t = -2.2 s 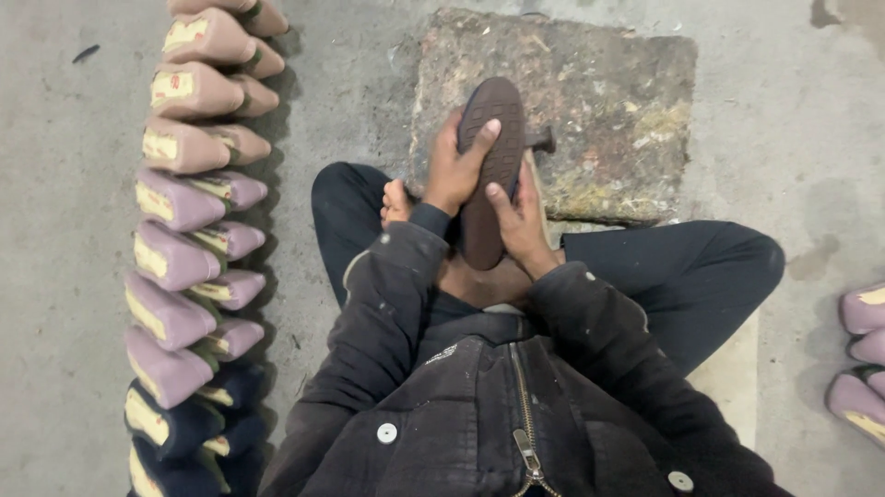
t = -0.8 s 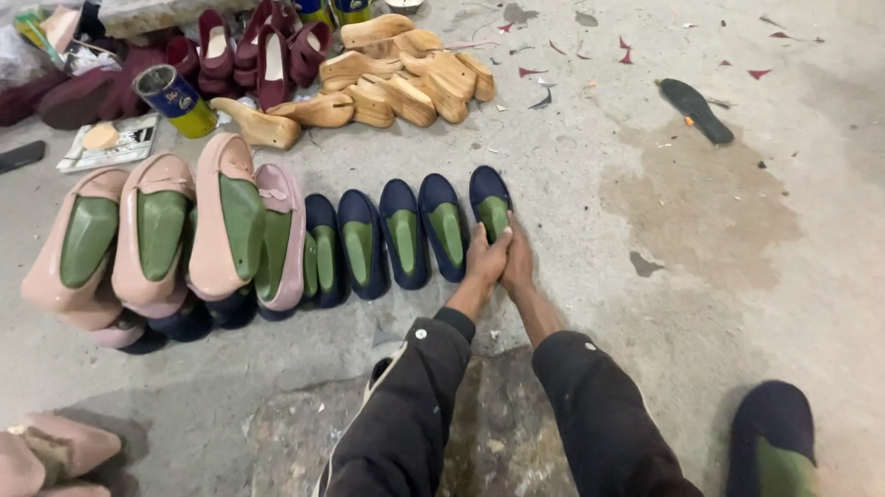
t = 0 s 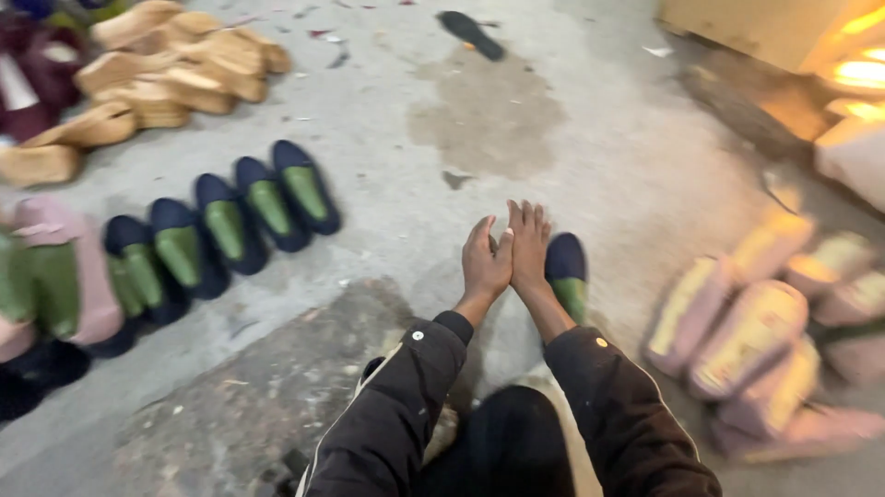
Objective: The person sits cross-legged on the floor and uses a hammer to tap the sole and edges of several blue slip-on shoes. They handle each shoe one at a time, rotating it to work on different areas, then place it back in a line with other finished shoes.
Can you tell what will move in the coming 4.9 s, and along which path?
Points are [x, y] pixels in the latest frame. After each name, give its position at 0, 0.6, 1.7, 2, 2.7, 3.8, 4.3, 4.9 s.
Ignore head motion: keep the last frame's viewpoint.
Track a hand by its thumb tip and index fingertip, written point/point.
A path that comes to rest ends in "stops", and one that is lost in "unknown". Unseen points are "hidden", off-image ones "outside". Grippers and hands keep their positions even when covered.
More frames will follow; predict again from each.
navy slip-on shoe with green last: [566, 277] [557, 287] outside outside outside outside outside outside
left hand: [508, 231]/[492, 214] [566, 276]/[541, 264] outside/[265, 466] outside outside outside outside outside
right hand: [495, 234]/[510, 199] [558, 302]/[590, 268] outside outside outside outside outside outside

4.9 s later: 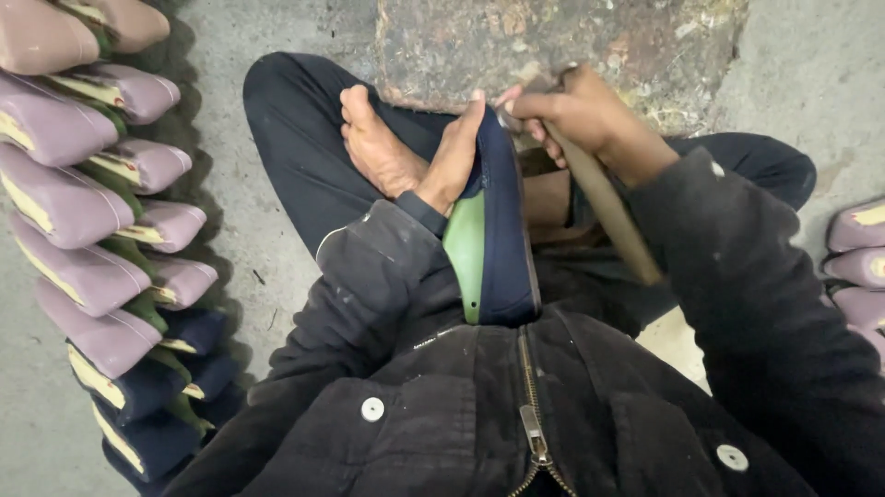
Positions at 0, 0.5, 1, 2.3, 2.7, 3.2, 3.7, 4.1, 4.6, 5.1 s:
navy slip-on shoe with green last: [492, 225] [513, 63] [545, 87] [475, 139] [469, 137] [472, 145] [484, 137] [509, 153] outside [571, 91]
hammer with wooden handle: [588, 173] [658, 72] [711, 196] [590, 209] [580, 164] [590, 103] [523, 3] [576, 170] [566, 97] [718, 170]
left hand: [483, 103]/[509, 91] [579, 53]/outside [617, 109]/outside [513, 205]/[527, 185] [493, 197]/[518, 181] [495, 216]/[521, 174] [505, 242]/[534, 162] [472, 38]/[452, 30] [562, 15]/outside [618, 136]/[601, 31]
right hand: [509, 103]/[510, 115] outside [659, 78]/[631, 73] [524, 136]/[518, 126] [498, 87]/[513, 110] [489, 43]/[500, 47] [496, 50]/[503, 41] [554, 64]/[546, 88] outside [654, 108]/[665, 30]

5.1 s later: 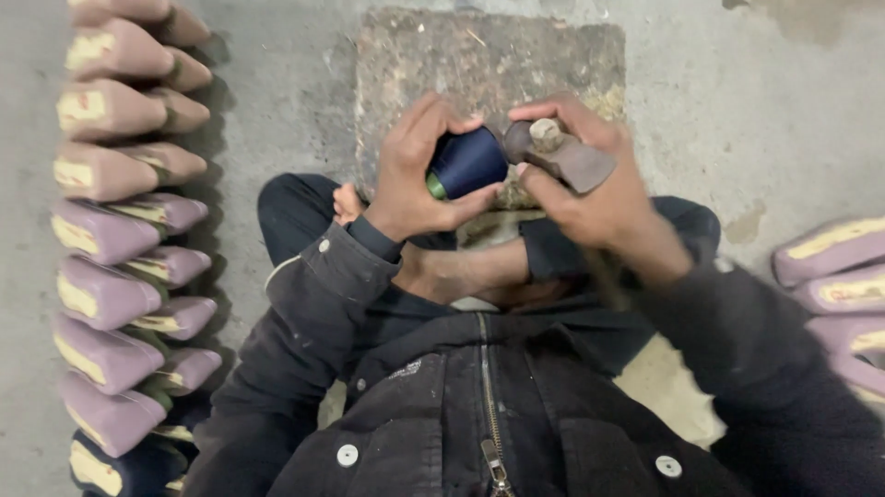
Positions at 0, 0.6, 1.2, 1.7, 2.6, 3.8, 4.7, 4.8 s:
navy slip-on shoe with green last: [466, 163] [462, 207] [456, 216] [450, 211] [411, 152] [401, 204] [410, 205] [442, 165]
hammer with wooden handle: [578, 200] [632, 191] [584, 290] [567, 277] [500, 198] [504, 260] [545, 307] [542, 306]
left hand: [503, 186]/[475, 127] [538, 278]/[512, 241] [504, 298]/[515, 265] [491, 288]/[514, 277] [442, 164]/[421, 99] [439, 236]/[418, 200] [431, 260]/[384, 211] [450, 228]/[408, 171]
right hand: [524, 167]/[511, 122] [561, 253]/[553, 227] [552, 267]/[553, 255] [538, 283]/[543, 271] [470, 155]/[478, 130] [463, 215]/[449, 204] [505, 246]/[507, 243] [507, 251]/[507, 240]

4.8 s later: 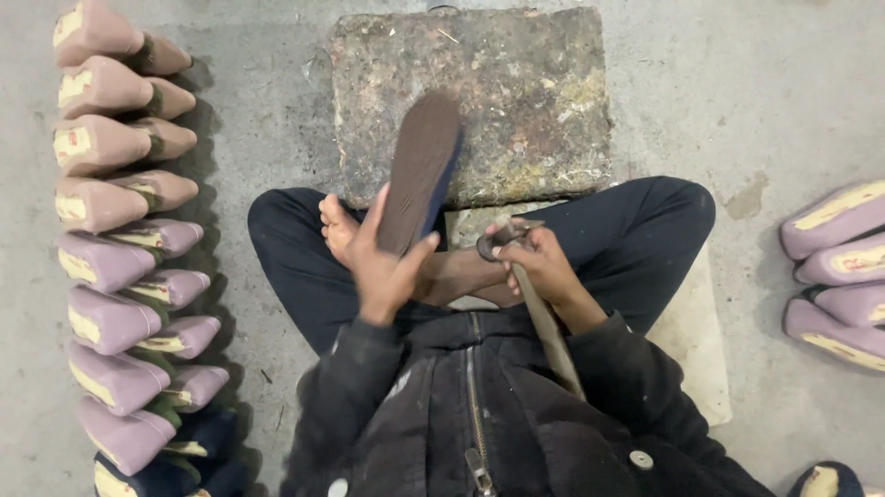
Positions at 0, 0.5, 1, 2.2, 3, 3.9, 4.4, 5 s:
navy slip-on shoe with green last: [419, 174] [481, 114] [476, 107] [426, 103] outside outside outside outside
navy slip-on shoe with green last: hidden hidden [803, 145] [803, 145] [803, 145] [803, 145] [812, 131] [838, 154]
hammer with wooden handle: [536, 304] [508, 224] [520, 189] [477, 214] hidden hidden hidden hidden
left hand: [434, 235]/[386, 183] [470, 179]/[437, 127] [467, 172]/[432, 124] [431, 151]/[415, 147] [583, 10]/outside outside [758, 71]/[755, 36] [809, 49]/[797, 26]
right hand: [496, 252]/[496, 240] [455, 162]/[455, 148] [464, 122]/[465, 120] [465, 195]/[476, 152] [590, 15]/outside outside [769, 105]/[865, 126] outside/[856, 116]

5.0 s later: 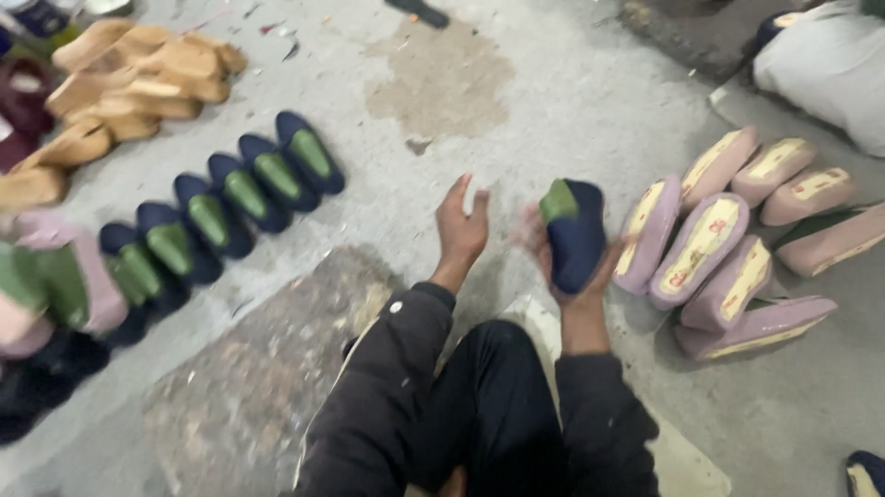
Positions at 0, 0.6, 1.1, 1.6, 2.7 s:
navy slip-on shoe with green last: [574, 236] [360, 408] outside outside outside
left hand: [485, 198]/[471, 184] [324, 355]/[358, 343] outside/[262, 464] outside outside
right hand: [618, 236]/[551, 218] [368, 466]/[324, 399] outside outside/[321, 436] outside

